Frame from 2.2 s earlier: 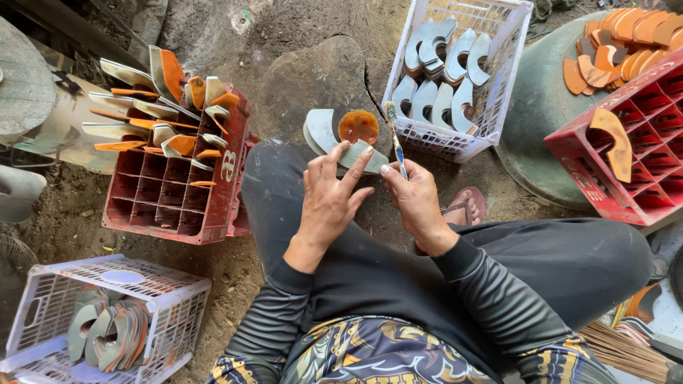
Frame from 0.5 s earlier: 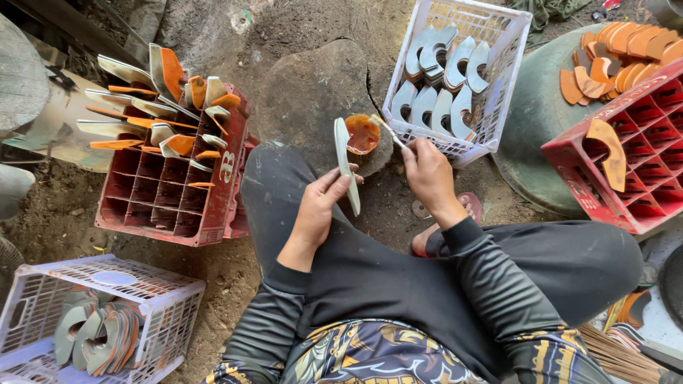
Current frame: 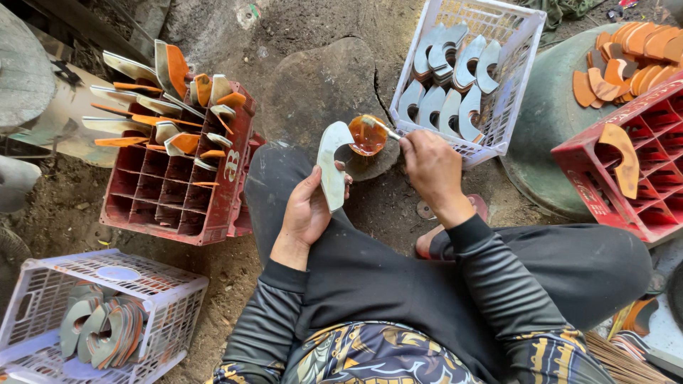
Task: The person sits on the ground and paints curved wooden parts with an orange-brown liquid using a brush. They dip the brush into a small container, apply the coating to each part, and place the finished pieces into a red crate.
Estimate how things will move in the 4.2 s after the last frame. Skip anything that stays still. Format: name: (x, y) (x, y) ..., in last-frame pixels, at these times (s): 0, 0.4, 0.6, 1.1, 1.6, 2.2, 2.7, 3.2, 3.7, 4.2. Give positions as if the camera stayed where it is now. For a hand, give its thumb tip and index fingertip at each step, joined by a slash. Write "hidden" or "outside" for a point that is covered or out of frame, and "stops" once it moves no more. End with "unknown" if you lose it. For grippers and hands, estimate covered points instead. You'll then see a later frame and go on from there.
blue and white toothbrush: (386, 130) (388, 142) (391, 132) (392, 141) (397, 136) (359, 162) (367, 158) (388, 144) (383, 151) (384, 149)
left hand: (314, 167)/(338, 162) (314, 166)/(337, 162) (314, 164)/(337, 160) (317, 164)/(341, 159) (317, 165)/(341, 162) (316, 164)/(345, 163) (320, 166)/(348, 167) (321, 167)/(349, 165) (319, 165)/(348, 164) (323, 168)/(353, 169)
right hand: (401, 142)/(409, 146) (405, 150)/(416, 152) (412, 145)/(419, 152) (413, 146)/(418, 152) (417, 150)/(415, 157) (386, 171)/(391, 173) (389, 170)/(395, 174) (399, 166)/(404, 174) (404, 172)/(408, 175) (404, 169)/(406, 175)

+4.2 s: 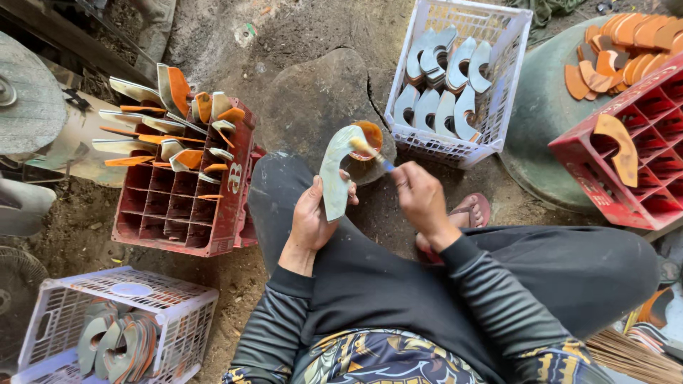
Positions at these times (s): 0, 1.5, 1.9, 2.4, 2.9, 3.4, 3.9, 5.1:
blue and white toothbrush: (375, 155) (379, 143) (352, 172) (372, 155) (385, 147) (367, 164) (368, 160) (394, 134)
right hand: (395, 173)/(398, 178) (396, 162)/(399, 169) (376, 187)/(381, 191) (392, 171)/(397, 174) (404, 163)/(408, 168) (388, 176)/(394, 177) (395, 171)/(397, 174) (412, 153)/(413, 155)

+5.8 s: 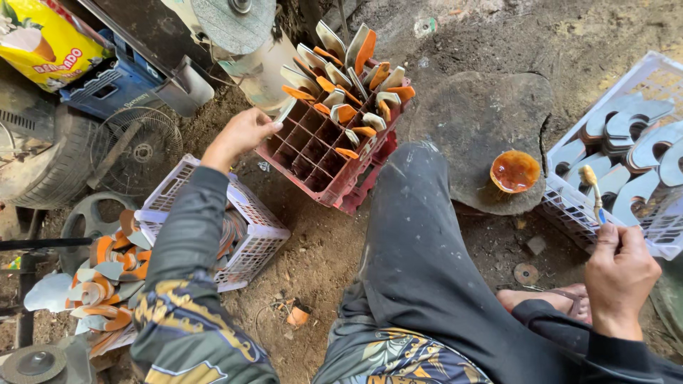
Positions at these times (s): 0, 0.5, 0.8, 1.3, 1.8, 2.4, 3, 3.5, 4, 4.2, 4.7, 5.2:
gray curved pieces: (284, 111) (293, 109) (296, 108) (294, 106) (289, 106) (285, 105) (287, 107) (291, 101) (295, 104) stops
blue and white toothbrush: (596, 197) (591, 204) stops
left hand: (278, 127)/(266, 126) (279, 117)/(270, 107) (289, 112)/(276, 90) (290, 108)/(271, 90) (288, 95)/(271, 89) (278, 107)/(274, 95) (282, 105)/(274, 96) (279, 97)/(275, 96) (288, 98)/(279, 99) (282, 97)/(271, 96) (286, 100)/(278, 99) (289, 95)/(276, 92)

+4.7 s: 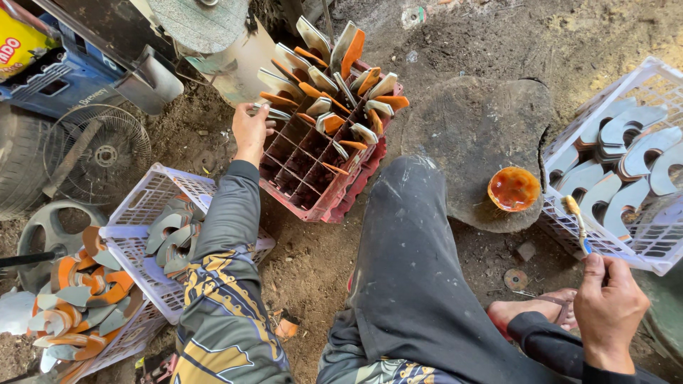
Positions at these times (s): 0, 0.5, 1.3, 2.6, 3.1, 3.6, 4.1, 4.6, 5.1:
gray curved pieces: (273, 113) (277, 114) (279, 113) (287, 107) stops
blue and white toothbrush: (579, 225) (583, 227) (583, 228) (613, 222) (648, 246) outside outside outside (581, 288)
orange curved piece: hidden hidden hidden hidden hidden outside outside outside (558, 294)
left hand: (265, 107)/(256, 105) (269, 101)/(254, 97) (269, 101)/(258, 95) (263, 147)/(240, 136) (413, 215)/(392, 179) (460, 249)/(470, 218) (443, 240)/(452, 211) (447, 236)/(455, 211) (509, 231)/(516, 251)
right hand: (595, 263)/(593, 272) (597, 265)/(595, 274) (596, 264)/(595, 272) (614, 259)/(600, 261) (617, 258)/(610, 259) outside outside outside (575, 310)/(574, 295)

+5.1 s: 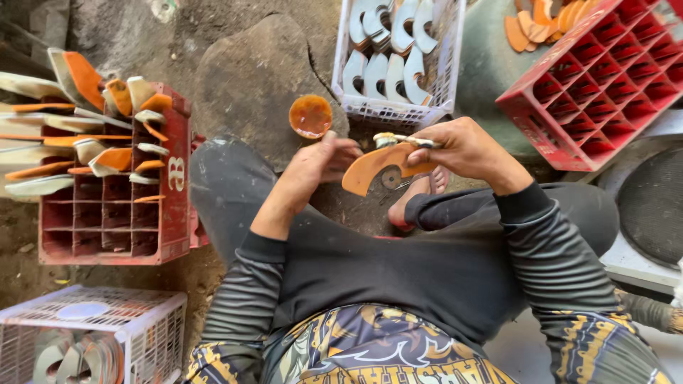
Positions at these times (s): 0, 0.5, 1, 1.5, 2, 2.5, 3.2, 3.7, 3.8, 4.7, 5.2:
blue and white toothbrush: (407, 140) (371, 152) (372, 88) (322, 119) (330, 112) (335, 95) (346, 99) (335, 101) (331, 97) (326, 95) (334, 84)
orange curved piece: (382, 161) (347, 175) (280, 121) (247, 121) (251, 120) (257, 121) stops
left hand: (329, 138)/(354, 147) (332, 165)/(358, 174) (276, 153)/(292, 138) (247, 142)/(263, 133) (247, 141)/(267, 133) (252, 141)/(271, 134) stops
right hand: (413, 159)/(407, 149) (378, 165)/(373, 146) (383, 109)/(397, 103) (343, 119)/(345, 121) (353, 113)/(364, 104) (355, 118)/(364, 122) (347, 121)/(368, 143) (338, 130)/(349, 118) (341, 124)/(351, 118) (357, 96)/(345, 109) (363, 97)/(348, 114)

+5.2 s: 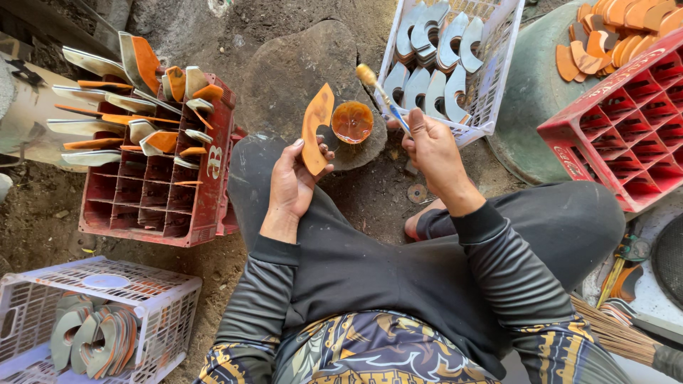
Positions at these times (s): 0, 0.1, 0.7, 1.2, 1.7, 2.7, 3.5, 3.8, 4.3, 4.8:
blue and white toothbrush: (385, 98) (384, 87) (379, 97) (381, 81) (370, 109) (372, 124) (388, 122) stops
orange curved piece: (312, 127) (313, 126) (311, 123) (316, 128) (321, 134) (333, 139) (331, 138) (332, 139) (340, 141) (339, 143)
left hand: (299, 142)/(318, 138) (298, 141)/(319, 137) (298, 140)/(318, 134) (307, 147)/(325, 138) (297, 144)/(326, 146) (313, 146)/(338, 149) (312, 146)/(335, 150) (312, 146)/(335, 150) (320, 148)/(344, 154) (319, 150)/(342, 155)
right hand: (412, 114)/(394, 129) (405, 119)/(394, 125) (401, 120)/(399, 127) (408, 107)/(401, 117) (390, 128)/(396, 126) (390, 144)/(392, 140) (401, 147)/(402, 145) (404, 147)/(405, 145) (403, 139)/(405, 140) (404, 146)/(407, 145)

